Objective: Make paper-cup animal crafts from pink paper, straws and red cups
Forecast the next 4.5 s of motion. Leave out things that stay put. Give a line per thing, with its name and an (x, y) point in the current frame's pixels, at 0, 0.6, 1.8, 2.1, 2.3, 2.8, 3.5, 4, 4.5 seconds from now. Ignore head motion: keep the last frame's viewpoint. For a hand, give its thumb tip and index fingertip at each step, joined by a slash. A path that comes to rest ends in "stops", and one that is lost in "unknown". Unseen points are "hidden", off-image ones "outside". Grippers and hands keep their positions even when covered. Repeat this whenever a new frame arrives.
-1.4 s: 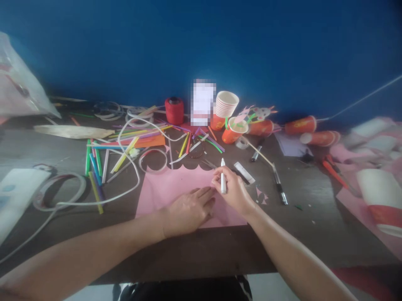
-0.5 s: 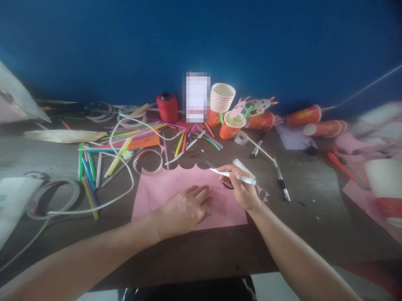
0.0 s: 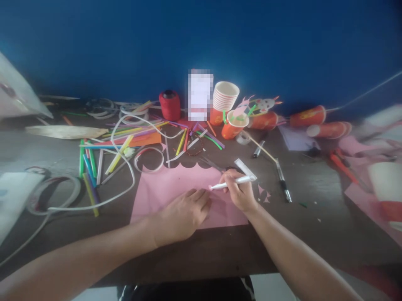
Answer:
white marker pen: (231, 182) (227, 182) (227, 182) (228, 182) (228, 182) (228, 182) (227, 183) (226, 183) (244, 181)
right hand: (224, 175)/(220, 187) (217, 177)/(218, 188) (218, 177)/(218, 188) (218, 176)/(219, 187) (218, 176)/(219, 187) (219, 176)/(219, 186) (217, 178)/(216, 187) (216, 178)/(216, 187) (234, 171)/(230, 183)

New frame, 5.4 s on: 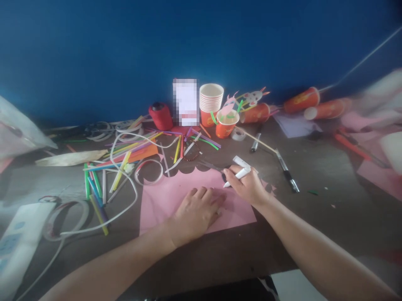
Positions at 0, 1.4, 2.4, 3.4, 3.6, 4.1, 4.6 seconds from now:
white marker pen: (237, 176) (235, 179) (240, 198) (228, 193) (228, 194) (282, 153) (248, 158)
left hand: (220, 211)/(225, 195) (219, 209)/(223, 195) (221, 208)/(221, 196) (217, 205)/(217, 197) (217, 205)/(217, 197) (218, 218)/(222, 194) (220, 217)/(222, 199)
right hand: (225, 172)/(232, 183) (224, 174)/(231, 186) (231, 190)/(230, 202) (218, 193)/(224, 199) (216, 194)/(223, 200) (279, 148)/(273, 150) (235, 182)/(229, 182)

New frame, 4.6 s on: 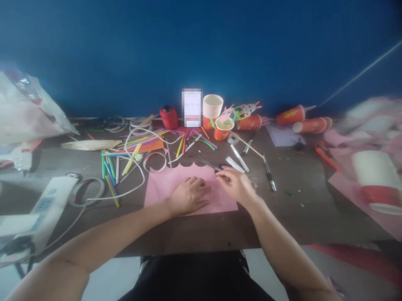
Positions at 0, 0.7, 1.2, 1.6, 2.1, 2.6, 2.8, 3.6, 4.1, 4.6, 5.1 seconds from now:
white glue stick: (235, 166) (235, 166) (235, 166) (235, 166) (231, 164) (195, 171) (194, 176) (217, 164) (212, 165) stops
small pink paper circle: hidden (212, 183) (216, 171) (216, 172) (207, 161) (188, 151) (189, 153) (200, 161) stops
left hand: (209, 202)/(212, 189) (206, 198)/(209, 189) (206, 191)/(207, 190) (216, 178)/(212, 178) (208, 163)/(205, 168) (188, 150)/(190, 156) (188, 151)/(189, 159) (201, 161)/(200, 163) (203, 162)/(205, 159) (204, 166)/(207, 160) (201, 169)/(206, 159)
right hand: (223, 176)/(219, 176) (215, 185)/(214, 185) (220, 171)/(224, 175) (218, 172)/(221, 176) (232, 168)/(233, 164) (196, 174)/(195, 171) (190, 178)/(187, 172) (212, 166)/(215, 162) (209, 168)/(211, 163) (207, 167)/(208, 162) (207, 167)/(206, 161)

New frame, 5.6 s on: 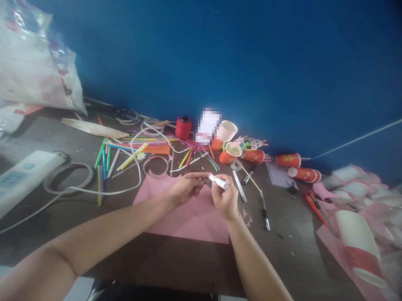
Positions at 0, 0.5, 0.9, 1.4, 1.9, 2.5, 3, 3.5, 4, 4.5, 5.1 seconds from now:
white glue stick: (219, 181) (219, 181) (219, 181) (219, 181) (219, 181) (219, 180) (220, 180) (218, 182) (217, 182) (204, 193) (202, 192)
small pink paper circle: (209, 176) (210, 176) (210, 175) (210, 175) (210, 175) (211, 175) (211, 175) (208, 178) (208, 178) (199, 168) (202, 169)
left hand: (205, 185)/(212, 176) (206, 188)/(213, 177) (205, 187)/(211, 176) (205, 187)/(212, 176) (204, 187)/(212, 176) (204, 187)/(213, 175) (204, 186)/(213, 176) (209, 180)/(211, 179) (208, 180)/(209, 184) (200, 170)/(200, 171) (202, 172)/(202, 172)
right hand: (214, 183)/(216, 179) (215, 183)/(216, 178) (214, 183)/(215, 180) (215, 182)/(215, 179) (215, 182)/(216, 179) (216, 181)/(216, 178) (215, 181)/(216, 178) (214, 182)/(214, 177) (214, 183)/(213, 178) (202, 197)/(200, 191) (201, 194)/(198, 187)

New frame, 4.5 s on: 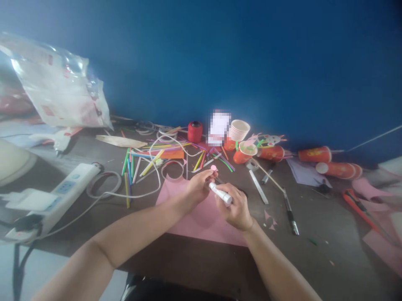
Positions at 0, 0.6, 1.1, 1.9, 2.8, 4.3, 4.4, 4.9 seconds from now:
white glue stick: (220, 193) (219, 192) (217, 191) (210, 189) (219, 183) stops
scalloped pink paper sheet: (201, 214) (201, 214) (201, 214) (201, 214) (201, 214) (209, 203) stops
small pink paper circle: (214, 169) (216, 170) (218, 171) (209, 153) (231, 180) (238, 141) stops
left hand: (215, 170)/(215, 172) (217, 173)/(217, 173) (219, 174)/(218, 176) (214, 160)/(212, 160) (228, 184)/(231, 187) (243, 142)/(242, 142) stops
right hand: (218, 197)/(216, 191) (217, 195)/(214, 187) (215, 193)/(213, 186) (211, 196)/(209, 188) (234, 178)/(234, 180) (240, 139)/(240, 142) stops

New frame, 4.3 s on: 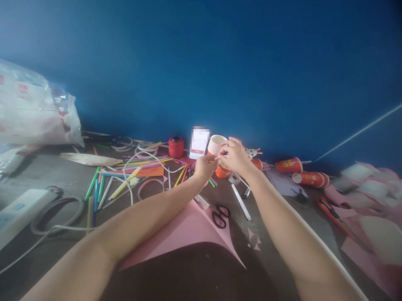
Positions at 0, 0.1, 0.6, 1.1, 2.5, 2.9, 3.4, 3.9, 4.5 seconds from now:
scalloped pink paper sheet: (188, 228) (188, 227) (188, 227) (188, 227) (176, 237) (172, 236) (177, 253) (176, 257) (170, 254)
left hand: (221, 158)/(221, 158) (221, 158)/(221, 158) (220, 156)/(221, 159) (222, 157)/(221, 156) (147, 248)/(155, 243) (151, 226)/(146, 235) (214, 255)/(210, 256) (209, 271)/(203, 264) (210, 252)/(207, 249)
right hand: (219, 155)/(219, 158) (219, 155)/(219, 158) (219, 155)/(218, 157) (220, 154)/(219, 153) (184, 268)/(179, 249) (135, 278)/(144, 245) outside/(145, 278) (211, 234)/(206, 230) (223, 226)/(227, 227)

